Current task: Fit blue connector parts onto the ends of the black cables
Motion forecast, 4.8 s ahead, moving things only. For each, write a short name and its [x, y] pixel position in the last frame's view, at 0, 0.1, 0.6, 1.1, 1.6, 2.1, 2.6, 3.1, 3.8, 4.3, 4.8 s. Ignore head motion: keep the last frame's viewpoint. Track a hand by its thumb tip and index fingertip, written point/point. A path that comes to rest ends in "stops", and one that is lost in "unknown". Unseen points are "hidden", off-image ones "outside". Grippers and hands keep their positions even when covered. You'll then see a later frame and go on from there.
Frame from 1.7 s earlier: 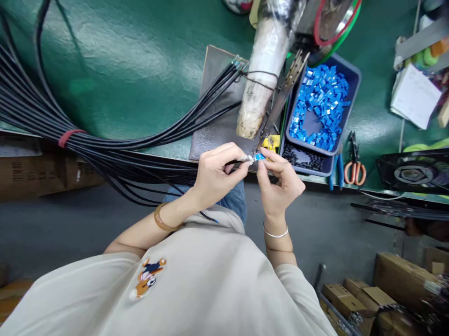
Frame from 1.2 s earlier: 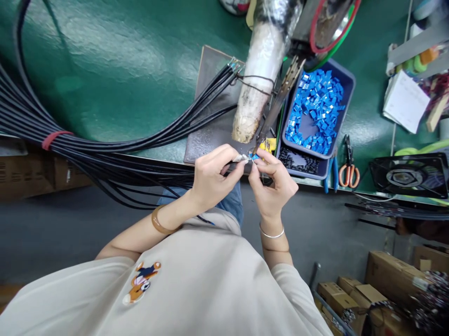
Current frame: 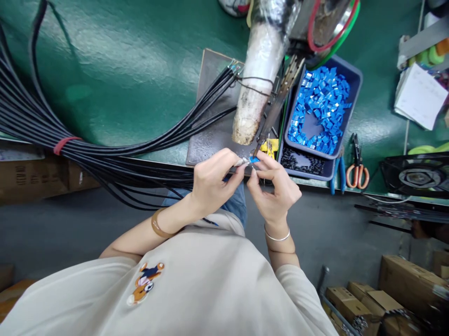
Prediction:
black cable: [230, 171] [231, 171] [229, 189] [219, 193] [219, 193] hidden hidden hidden hidden hidden hidden
blue connector: [254, 160] [254, 160] [253, 192] [239, 197] [239, 197] [239, 197] [239, 197] hidden hidden hidden hidden
black cable: hidden hidden hidden hidden [192, 81] [234, 188] [228, 179] [227, 182] [252, 209] [278, 226] [221, 180]
small black plastic part: hidden hidden hidden hidden hidden [299, 159] [315, 164] [248, 180] [289, 181] [292, 189] [254, 183]
thin solder wire: hidden hidden [271, 165] [333, 199] [313, 131] [311, 115] [302, 135] [258, 163] [275, 182] [277, 184] [257, 167]
left hand: [245, 163]/[243, 173] [245, 164]/[243, 173] [244, 193]/[246, 193] [217, 174]/[214, 178] [191, 114]/[184, 118] [243, 195]/[248, 197] [241, 179]/[237, 187] [247, 185]/[241, 187] [247, 192]/[258, 191] [245, 210]/[255, 212] [232, 183]/[227, 183]
right hand: [254, 171]/[254, 177] [254, 172]/[253, 178] [290, 180]/[294, 183] [329, 248]/[312, 230] [312, 169]/[309, 171] [299, 161]/[297, 159] [317, 166]/[318, 167] [251, 179]/[250, 179] [290, 180]/[290, 177] [292, 186]/[292, 185] [256, 182]/[256, 179]

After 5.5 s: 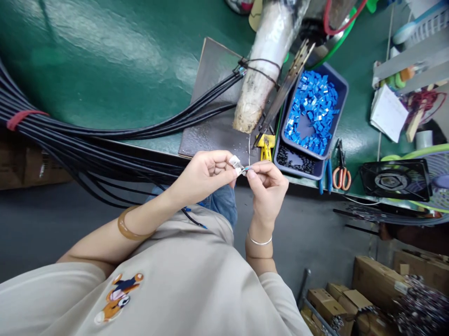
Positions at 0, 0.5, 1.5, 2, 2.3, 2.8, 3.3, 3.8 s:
small black plastic part: [246, 171] [264, 173] [249, 173] [248, 174] [250, 172] stops
thin solder wire: [249, 152] [260, 158] [255, 157] [255, 158] [255, 158] [264, 159] [255, 156] [253, 152]
right hand: [246, 171]/[244, 172] [265, 172]/[265, 170] [251, 173]/[250, 173] [250, 175]/[249, 175] [249, 174]/[249, 178] [255, 179]/[252, 170] [255, 172]/[255, 171] [254, 169]/[251, 170]

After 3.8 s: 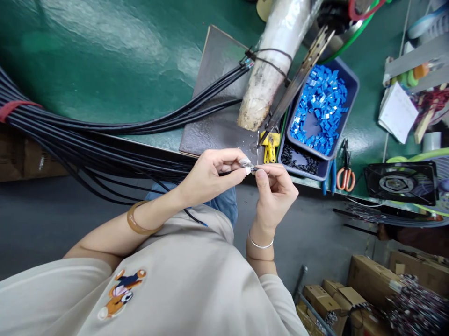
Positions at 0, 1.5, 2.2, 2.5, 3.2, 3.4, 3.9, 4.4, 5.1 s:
black cable: [227, 172] [231, 199] [215, 162] [217, 160] [227, 159] [231, 160] [232, 161] [231, 159] [232, 151]
small black plastic part: [255, 169] [249, 210] [226, 150] hidden hidden hidden hidden hidden hidden
blue connector: hidden hidden hidden [315, 126] [288, 156] [266, 163] [260, 164] [259, 156] [258, 147]
thin solder wire: [257, 151] [290, 181] hidden hidden [281, 157] [271, 151] [269, 153] [271, 148] [260, 155]
left hand: [251, 173]/[247, 176] [240, 209]/[250, 217] [226, 150]/[228, 148] [237, 157]/[232, 155] [250, 162]/[245, 162] [252, 166]/[246, 168] [251, 168]/[246, 167] [251, 161]/[245, 166] [251, 153]/[247, 156]
right hand: [258, 169]/[255, 170] [300, 199]/[314, 187] [318, 123]/[321, 125] [313, 127]/[319, 130] [296, 158]/[296, 162] [267, 172]/[267, 173] [266, 173]/[266, 177] [264, 167]/[264, 170] [260, 162]/[261, 166]

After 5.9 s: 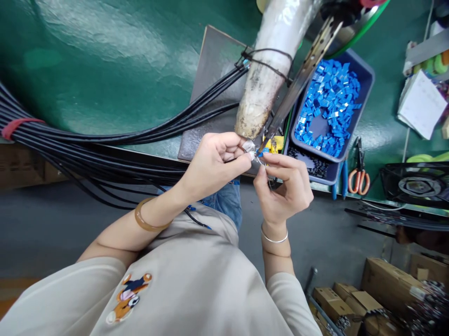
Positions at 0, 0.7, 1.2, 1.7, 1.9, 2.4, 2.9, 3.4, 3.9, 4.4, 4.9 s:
blue connector: [260, 155] [261, 156] [261, 157] [259, 160] [256, 165] [256, 165] [258, 162] [258, 162] [259, 159] [262, 158] [259, 161]
left hand: [251, 161]/[250, 163] [253, 163]/[252, 164] [253, 165]/[252, 166] [251, 169]/[248, 173] [252, 173]/[248, 176] [249, 171]/[245, 176] [249, 169]/[246, 174] [249, 170]/[245, 175] [252, 164]/[247, 170] [253, 165]/[251, 169] [251, 167]/[248, 171]

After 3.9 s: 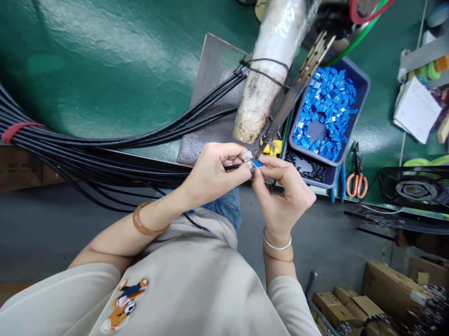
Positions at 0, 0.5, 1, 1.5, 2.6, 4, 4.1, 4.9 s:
black cable: [233, 167] [233, 166] [231, 163] [233, 163] hidden [221, 183] stops
blue connector: [257, 163] [260, 162] [258, 165] [260, 162] [232, 254] [258, 175] [258, 175] [255, 172]
thin solder wire: [255, 167] [257, 166] [256, 167] [255, 164] hidden [264, 166] [263, 166] [268, 166]
left hand: [250, 168]/[246, 174] [252, 169]/[250, 173] [249, 171]/[246, 175] [251, 167]/[250, 171] [215, 237]/[208, 259] [245, 184]/[243, 186] [245, 184]/[244, 186] [244, 181]/[234, 183]

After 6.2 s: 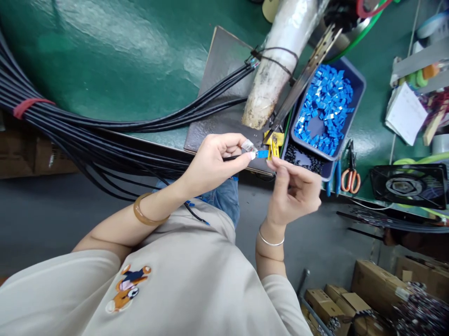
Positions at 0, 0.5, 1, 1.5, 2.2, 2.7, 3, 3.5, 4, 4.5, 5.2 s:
black cable: [232, 157] [236, 152] [234, 153] [235, 154] [231, 166] [228, 166] [224, 167] [229, 159] [233, 150] stops
blue connector: [262, 155] [266, 149] [264, 151] [264, 153] [264, 164] [266, 163] [261, 168] [261, 155] [265, 148] stops
thin solder wire: [272, 151] [263, 152] [260, 153] [272, 144] [273, 147] [272, 151] [269, 153] [259, 161] [265, 154] stops
left hand: [256, 156]/[251, 161] [257, 150]/[251, 155] [254, 149]/[248, 156] [254, 155]/[250, 158] [250, 167]/[245, 172] [250, 168]/[246, 171] [252, 170]/[246, 171] [254, 161]/[246, 161] [258, 152]/[254, 151] stops
right hand: [281, 169]/[287, 165] [265, 160]/[265, 160] [263, 160]/[263, 162] [263, 162]/[264, 165] [269, 172]/[270, 159] [256, 170]/[256, 169] [266, 171]/[266, 174] [262, 170]/[262, 172] [267, 164]/[268, 166] stops

